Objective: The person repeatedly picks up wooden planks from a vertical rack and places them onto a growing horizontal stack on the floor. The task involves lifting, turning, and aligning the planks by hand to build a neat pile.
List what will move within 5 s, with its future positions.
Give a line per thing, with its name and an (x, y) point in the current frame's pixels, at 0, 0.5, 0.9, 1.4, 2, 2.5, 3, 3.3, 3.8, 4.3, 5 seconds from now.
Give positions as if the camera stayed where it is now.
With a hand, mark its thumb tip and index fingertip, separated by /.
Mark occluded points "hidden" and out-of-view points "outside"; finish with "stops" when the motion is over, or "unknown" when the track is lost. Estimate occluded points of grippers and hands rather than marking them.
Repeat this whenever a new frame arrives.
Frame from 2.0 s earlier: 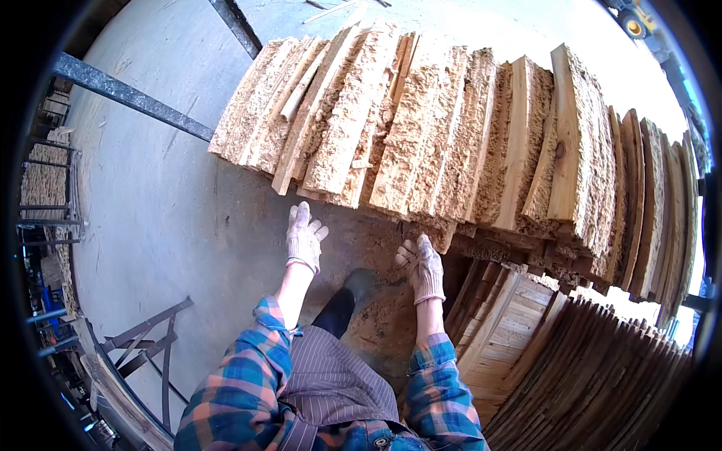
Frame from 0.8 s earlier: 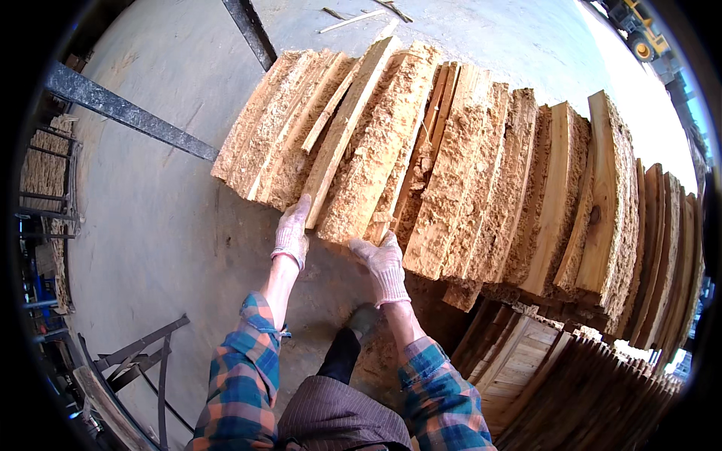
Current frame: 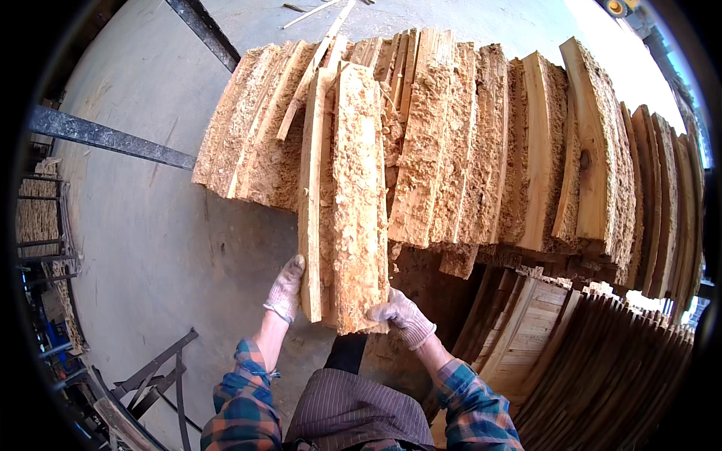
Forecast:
bundle of sawdust-covered planks: (344, 194) (382, 325) (431, 408) (415, 382) (474, 373) (516, 354) (524, 333) (525, 327) (525, 334) (524, 348) (526, 324)
tan wooden plank: hidden hidden hidden hidden hidden (506, 382) (494, 421) (495, 420) (501, 420) (509, 422) (509, 422)
orange-brown wooden plank: hidden hidden hidden hidden hidden (516, 371) (526, 376) (526, 376) (526, 376) (525, 375) (443, 418)
left hand: (303, 261)/(312, 257) (369, 393)/(364, 369) (403, 420)/(399, 409) (396, 369)/(394, 374) (447, 418)/(443, 387) (501, 363)/(520, 340) (505, 352)/(525, 342) (504, 349)/(525, 340) (505, 357)/(522, 345) (501, 350)/(521, 330) (513, 344)/(530, 334)
right hand: (370, 308)/(364, 284) (429, 387)/(421, 352) (445, 423)/(435, 415) (416, 382)/(409, 378) (429, 401)/(440, 386) (496, 372)/(491, 371) (471, 436)/(483, 433) (475, 430)/(493, 424) (492, 430)/(503, 422) (521, 361)/(524, 373) (429, 425)/(447, 416)

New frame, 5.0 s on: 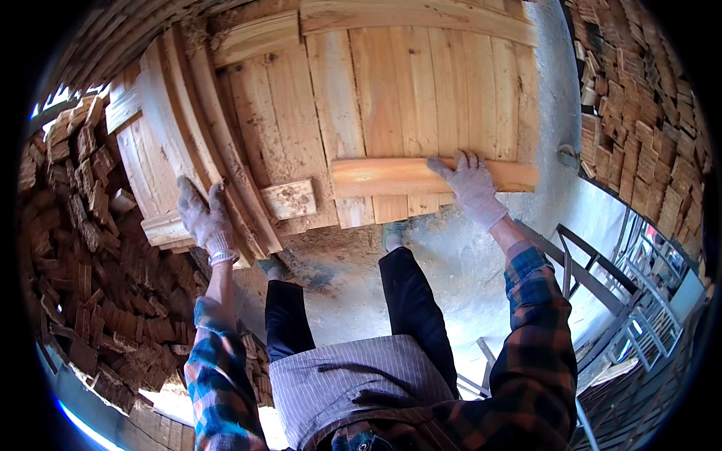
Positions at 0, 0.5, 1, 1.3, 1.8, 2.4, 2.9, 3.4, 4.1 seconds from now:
bundle of sawdust-covered planks: (194, 147) (202, 143) (182, 162) (191, 155) (166, 178) (182, 159) (171, 164) (158, 174) (153, 173)
orange-brown wooden plank: (434, 176) (439, 177) (414, 184) stops
yellowish wooden plank: hidden hidden (224, 136) (224, 137) (350, 115) stops
pale streaked wooden plank: hidden hidden (227, 96) (227, 96) (227, 96) (335, 143) (220, 149) (201, 158) (182, 156)
left hand: (214, 187)/(182, 178) (221, 182)/(187, 175) (188, 205)/(151, 199) (198, 201)/(170, 187) (184, 195)/(149, 192) (202, 183)/(165, 179) (171, 170)/(148, 171) (151, 184)/(144, 173) (146, 186)/(140, 176)
right hand: (457, 187)/(433, 159) (457, 175)/(436, 159) (227, 180)/(242, 111) (223, 168)/(258, 120) (348, 124)/(361, 88) (373, 141)/(372, 134) (245, 155)/(245, 146) (232, 171)/(232, 160) (206, 159)/(213, 158)

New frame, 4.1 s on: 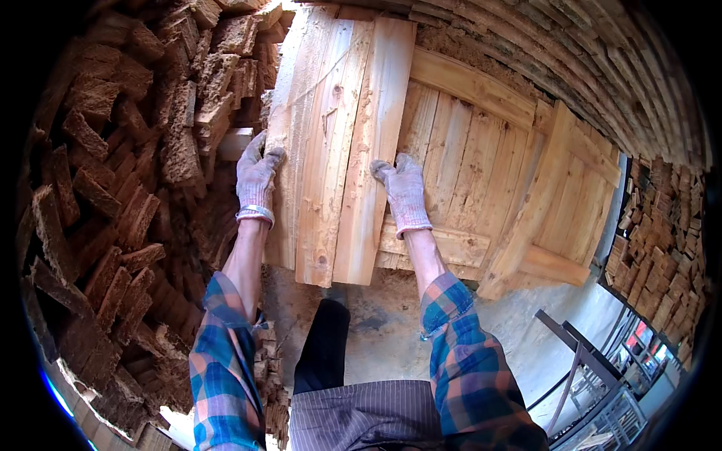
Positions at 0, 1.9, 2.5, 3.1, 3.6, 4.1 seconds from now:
bundle of sawdust-covered planks: (312, 141) (296, 152) stops
yellowish wooden plank: (532, 203) (411, 161) stops
left hand: (280, 148)/(270, 131) (306, 239)/(313, 239) (310, 428)/(309, 419) (243, 415)/(262, 396) (241, 415)/(267, 403) (240, 434)/(234, 420)
right hand: (373, 165)/(381, 169) (415, 161)/(433, 125) (375, 359)/(365, 334) (247, 384)/(248, 358) (248, 371)/(239, 342) (232, 396)/(227, 381)

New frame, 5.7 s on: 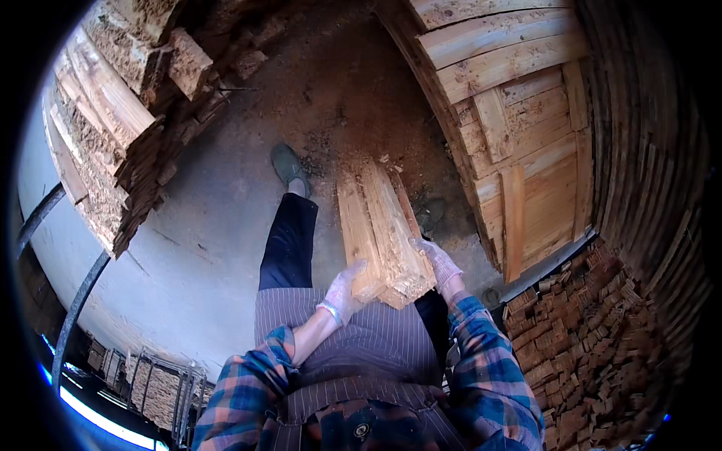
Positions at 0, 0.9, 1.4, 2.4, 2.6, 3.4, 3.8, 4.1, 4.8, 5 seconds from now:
yellowish wooden plank: (513, 62) (513, 62) (513, 62) (513, 62) (513, 62) (539, 54) stops
bundle of knotty planks: (381, 235) (402, 221) (538, 174) (528, 146) (521, 136) (523, 137) (518, 121) (524, 124) stops
pale yellow wooden plank: hidden hidden hidden (553, 209) (552, 221) (535, 219) (538, 207) (544, 208) (559, 206) (559, 206)
rough pale wooden plank: hidden hidden hidden (508, 161) (508, 161) (508, 161) (508, 161) (508, 161) (525, 201) (524, 192)
left hand: (360, 258)/(372, 260) (374, 316)/(368, 290) (509, 163)/(510, 122) (498, 87)/(496, 73) (494, 79)/(490, 70) (491, 78)/(513, 50) unknown
right hand: (418, 248)/(411, 246) (436, 252)/(421, 245) (531, 234)/(532, 228) (538, 213)/(551, 223) (545, 228)/(549, 225) (534, 230)/(530, 227) (536, 215)/(532, 211) (531, 202)/(550, 215) (547, 201)/(560, 203) (526, 204)/(556, 209)

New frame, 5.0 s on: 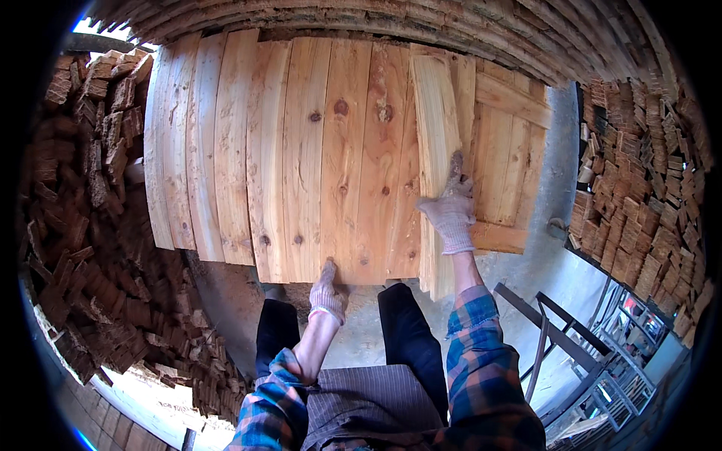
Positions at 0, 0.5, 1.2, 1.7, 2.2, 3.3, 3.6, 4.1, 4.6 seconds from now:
bundle of knotty planks: (327, 158) (320, 158) (342, 151) stops
pale yellow wooden plank: (464, 113) (464, 113) (464, 113) (464, 113) (464, 113) (470, 158) (468, 164) (448, 174) (448, 174)
rough pale wooden plank: (440, 163) (399, 149) (292, 265) (266, 217) (245, 238) (245, 238) (245, 238) (235, 237) (230, 238)
rough pale wooden plank: (429, 180) (398, 178) (299, 307) (299, 290) (256, 293) (256, 75) (256, 75) (238, 75) (213, 97)
left hand: (331, 264)/(329, 260) (332, 251)/(330, 247) (268, 299)/(278, 288) (262, 284)/(276, 278) (220, 302)/(243, 281) (157, 176)/(145, 181) (169, 171)/(149, 179) (270, 206)/(249, 181) (261, 219)/(239, 197)
right hand: (425, 203)/(465, 157) (407, 203)/(431, 147) (334, 314)/(306, 261) (309, 267)/(274, 216) (257, 309)/(236, 264) (480, 175)/(489, 171) (463, 174)/(474, 174) (360, 106)/(340, 60) (332, 173)/(316, 132)

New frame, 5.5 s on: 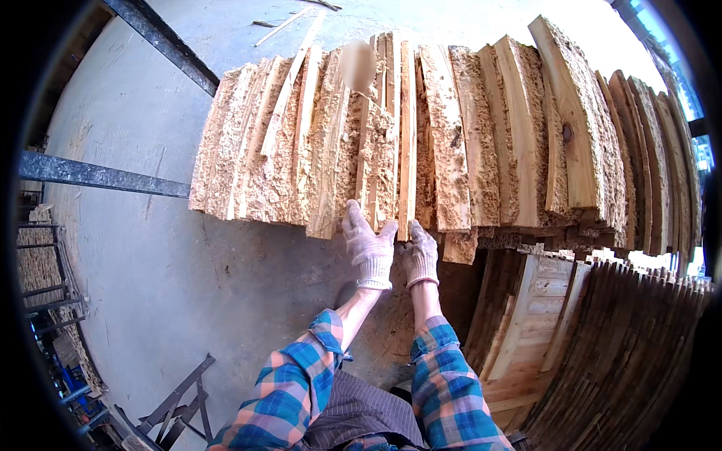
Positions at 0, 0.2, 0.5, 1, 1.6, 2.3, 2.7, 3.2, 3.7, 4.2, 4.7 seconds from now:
bundle of reddish planks: (389, 135) (403, 141) (395, 186) (411, 387) (396, 389) (487, 425) (477, 419) (487, 419) (489, 419) (480, 416) (483, 416)
left hand: (397, 227)/(354, 204) (407, 219)/(370, 203) (389, 273)/(382, 264) (396, 425)/(405, 429) (403, 392)/(396, 391) (469, 436)/(480, 420) (494, 406)/(510, 396) (490, 395)/(505, 387) (490, 397)/(505, 386) (489, 395)/(506, 383) (491, 402)/(507, 389)
right hand: (417, 226)/(412, 224) (429, 228)/(423, 228) (415, 284)/(413, 276) (433, 402)/(419, 397) (404, 387)/(395, 384) (468, 447)/(473, 438) (466, 437)/(470, 433) (486, 425)/(489, 431) (475, 436)/(481, 445) (470, 435)/(481, 440) (475, 439)/(480, 440)

